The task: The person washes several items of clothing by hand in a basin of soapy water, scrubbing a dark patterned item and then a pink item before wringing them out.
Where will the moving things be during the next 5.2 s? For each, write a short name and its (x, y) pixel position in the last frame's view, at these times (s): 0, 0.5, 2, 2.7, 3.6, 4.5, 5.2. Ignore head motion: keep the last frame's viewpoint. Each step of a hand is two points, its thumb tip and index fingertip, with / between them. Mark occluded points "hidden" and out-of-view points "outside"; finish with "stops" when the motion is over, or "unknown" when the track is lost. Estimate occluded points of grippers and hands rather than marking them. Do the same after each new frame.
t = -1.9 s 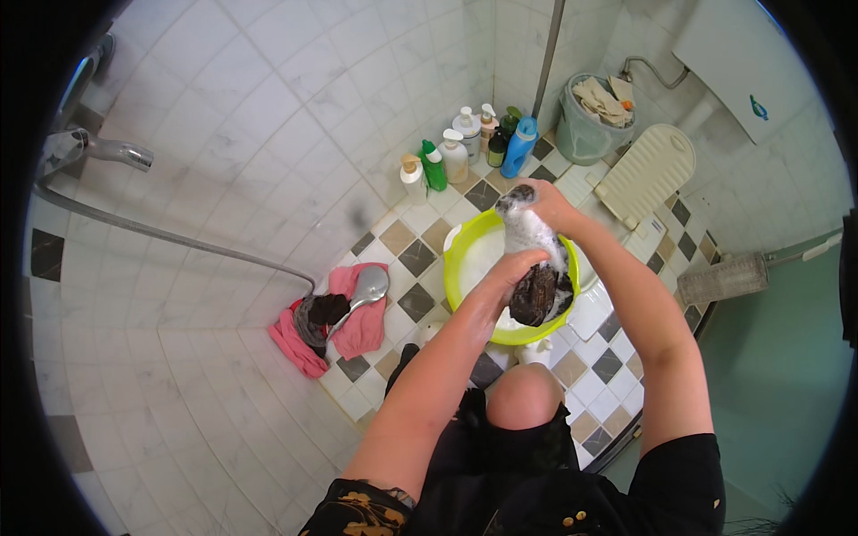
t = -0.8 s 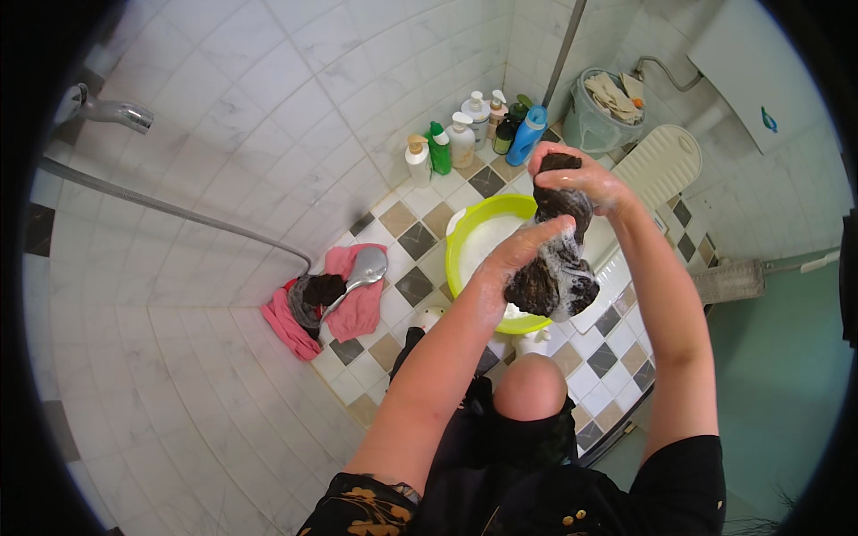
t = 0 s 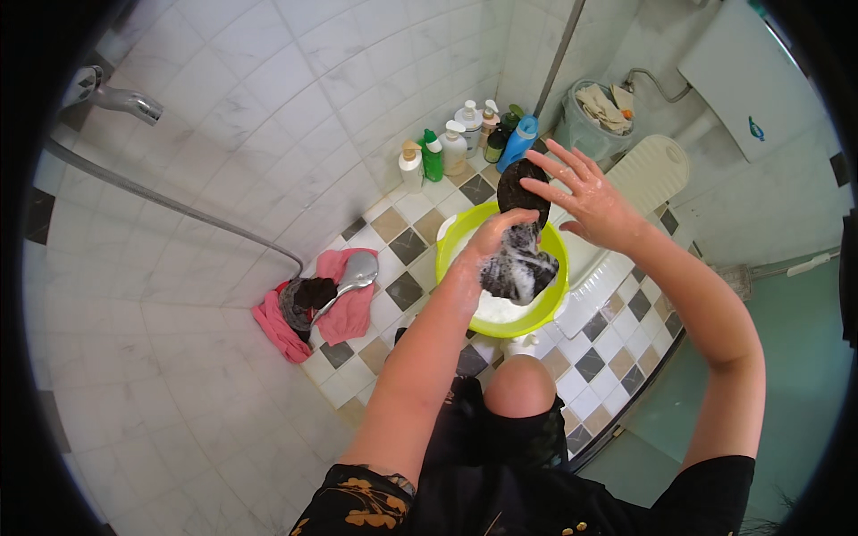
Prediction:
dark patterned garment: (520, 241) (563, 221) (568, 234) (532, 213) (556, 211) (534, 202) (561, 216)
left hand: (526, 214)/(537, 222) (556, 235)/(558, 218) (550, 237)/(542, 205) (541, 234)/(537, 203) (526, 207)/(578, 228) (544, 208)/(547, 208) (554, 218)/(579, 235)
right hand: (563, 218)/(530, 182) (596, 173)/(577, 161) (581, 258)/(581, 254) (557, 200)/(539, 225) (553, 151)/(541, 143) (528, 140)/(519, 136) (562, 156)/(550, 147)

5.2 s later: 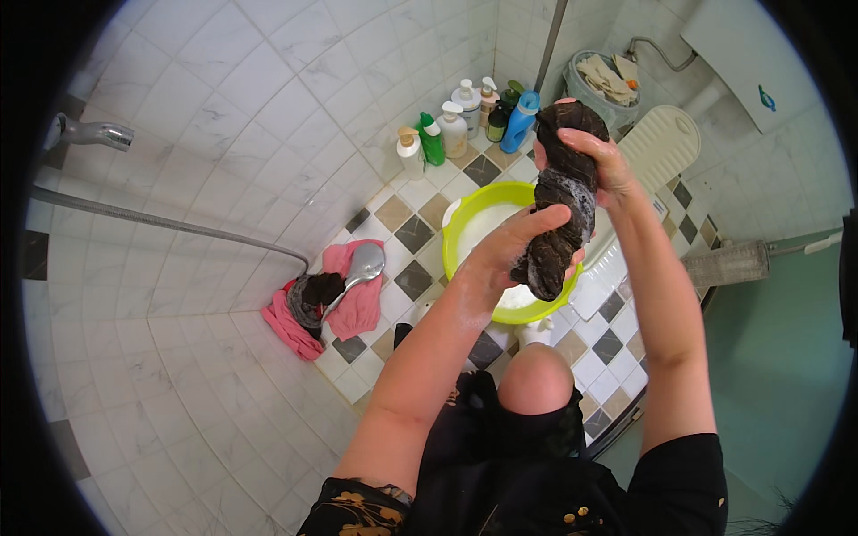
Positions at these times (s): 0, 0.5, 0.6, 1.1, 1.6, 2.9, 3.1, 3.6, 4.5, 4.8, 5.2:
dark patterned garment: (564, 198) (522, 207) (513, 209) (519, 192) (580, 198) (537, 263) (525, 207) (440, 181) (292, 313) stops
pink shorts: (355, 300) (355, 300) (355, 300) (355, 300) (355, 300) (355, 300) (355, 300) (355, 300) (354, 302) (348, 294) (317, 291)
left hand: (556, 202)/(585, 219) (555, 212)/(543, 203) (544, 206)/(531, 203) (545, 197)/(528, 181) (551, 199)/(601, 211) (547, 225)/(518, 211) (549, 216)/(523, 205) (432, 197)/(418, 180) (370, 319)/(357, 326) (358, 301)/(358, 302) (303, 271)/(308, 272)
right hand: (561, 132)/(547, 123) (503, 170)/(504, 142) (496, 170)/(500, 141) (498, 151)/(516, 120) (655, 144)/(559, 81) (499, 179)/(498, 168) (491, 170)/(499, 155) (490, 181)/(482, 190) (437, 255)/(434, 257) (424, 267)/(422, 268) (407, 286)/(400, 250)

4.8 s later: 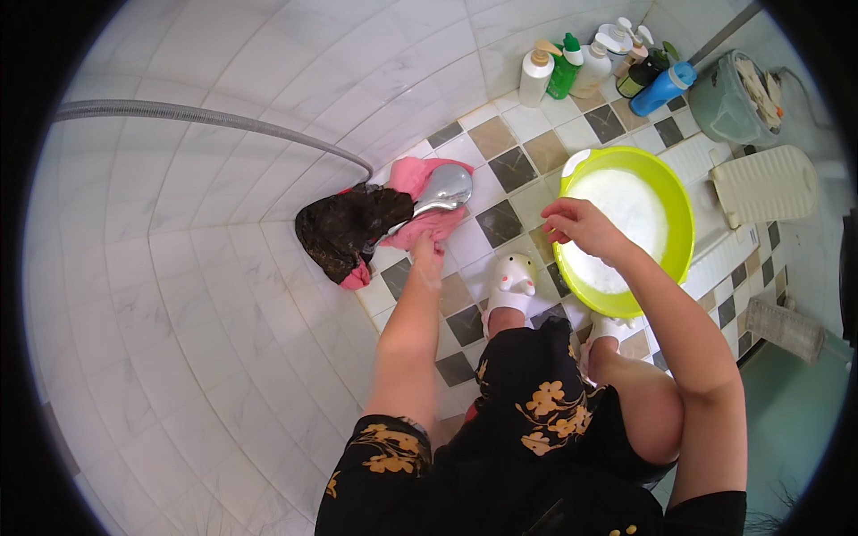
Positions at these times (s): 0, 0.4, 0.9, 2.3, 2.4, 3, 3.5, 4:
pink shorts: (426, 218) (440, 236) (821, 179) (617, 215) (605, 207) (702, 216) (687, 235) (623, 228)
left hand: (430, 227)/(430, 227) (399, 187)/(406, 189) unknown
right hand: (551, 220)/(544, 219) (528, 240)/(529, 191) (614, 200)/(601, 162) (611, 277)/(618, 241) (610, 268)/(613, 242) (685, 243)/(685, 233) (706, 219)/(705, 207) (618, 265)/(617, 245)

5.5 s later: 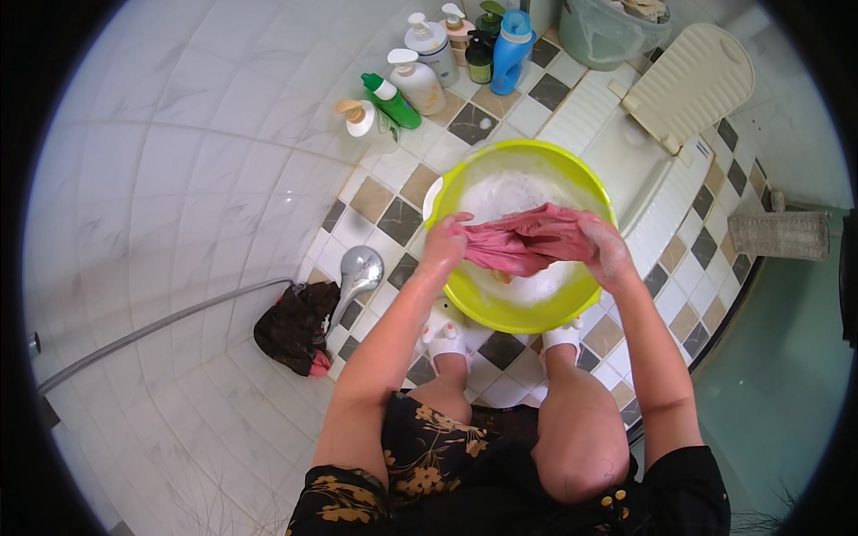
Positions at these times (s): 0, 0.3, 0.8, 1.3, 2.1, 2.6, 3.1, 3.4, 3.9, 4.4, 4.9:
pink shorts: (526, 241) (503, 263) (510, 245) (605, 258) (632, 211) (540, 198) (515, 216) (514, 224) (541, 216) (638, 270) (526, 226)
left hand: (465, 241)/(475, 223) (476, 275)/(503, 256) (406, 267)/(403, 249) (136, 180)/(152, 142) outside (476, 202)/(496, 180) (489, 262)/(493, 235) (500, 274)/(505, 264) (435, 208)/(458, 194) (244, 53)/outside (489, 228)/(488, 207)
right hand: (579, 221)/(559, 217) (542, 277)/(538, 214) (599, 219)/(588, 197) unknown

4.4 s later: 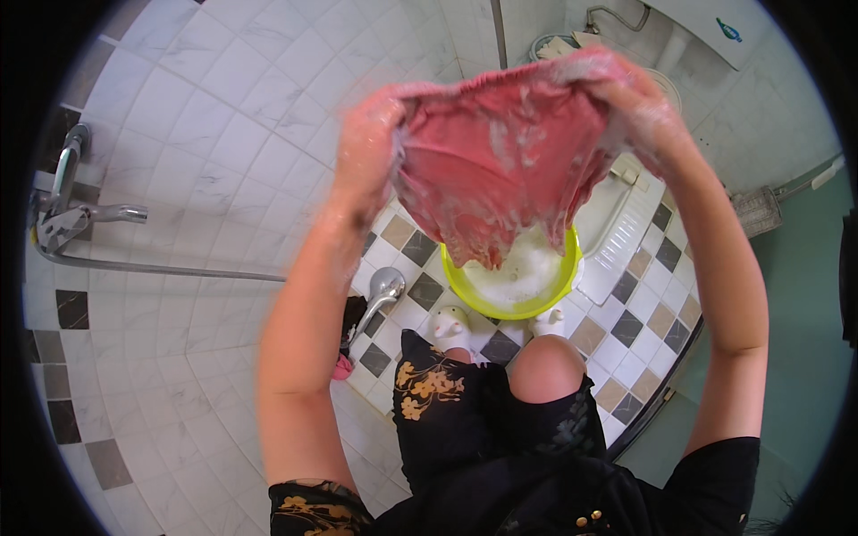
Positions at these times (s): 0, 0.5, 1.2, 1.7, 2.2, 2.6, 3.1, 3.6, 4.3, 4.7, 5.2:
pink shorts: (503, 161) (514, 246) (517, 270) (506, 180) (497, 196) (504, 248) (511, 242) (525, 209) (524, 165) (456, 139) (513, 222)
left hand: (411, 110)/(444, 94) (486, 248)/(486, 234) (488, 268)/(486, 266) (432, 181)/(439, 169) (453, 196)/(460, 186) (483, 264)/(494, 251) (484, 247)/(490, 245) (520, 175)/(516, 153) (572, 117)/(571, 110) (434, 63)/(455, 43) (422, 193)/(429, 187)
right hand: (590, 87)/(571, 70) (539, 243)/(532, 221) (540, 251)/(535, 250) (567, 158)/(556, 143) (532, 182)/(524, 172) (520, 273)/(512, 257) (525, 236)/(524, 233) (507, 169)/(505, 161) (516, 219)/(517, 196) (553, 243)/(555, 240) (601, 208)/(605, 198)

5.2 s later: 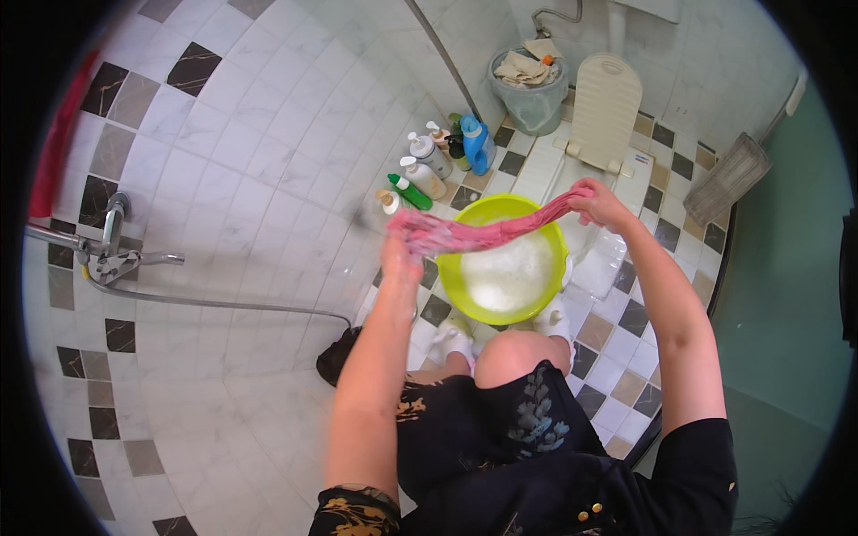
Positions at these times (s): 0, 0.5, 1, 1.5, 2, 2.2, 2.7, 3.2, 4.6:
pink shorts: (483, 233) (495, 260) (480, 268) (473, 268) (495, 273) (484, 270) (483, 271) (484, 271) (492, 265)
left hand: (401, 223)/(407, 217) (496, 250)/(519, 250) (497, 255)/(505, 253) (472, 254)/(480, 254) (495, 275)/(513, 282) (474, 270)/(494, 271) (494, 267)/(500, 268) (485, 267)/(498, 268) (493, 261)/(514, 261)
right hand: (565, 204)/(570, 193) (500, 242)/(510, 246) (487, 252)/(492, 255) (485, 269)/(489, 273) (516, 272)/(522, 269) (472, 302)/(478, 298) (492, 271)/(498, 275) (484, 289)/(487, 290) (482, 279)/(483, 279)

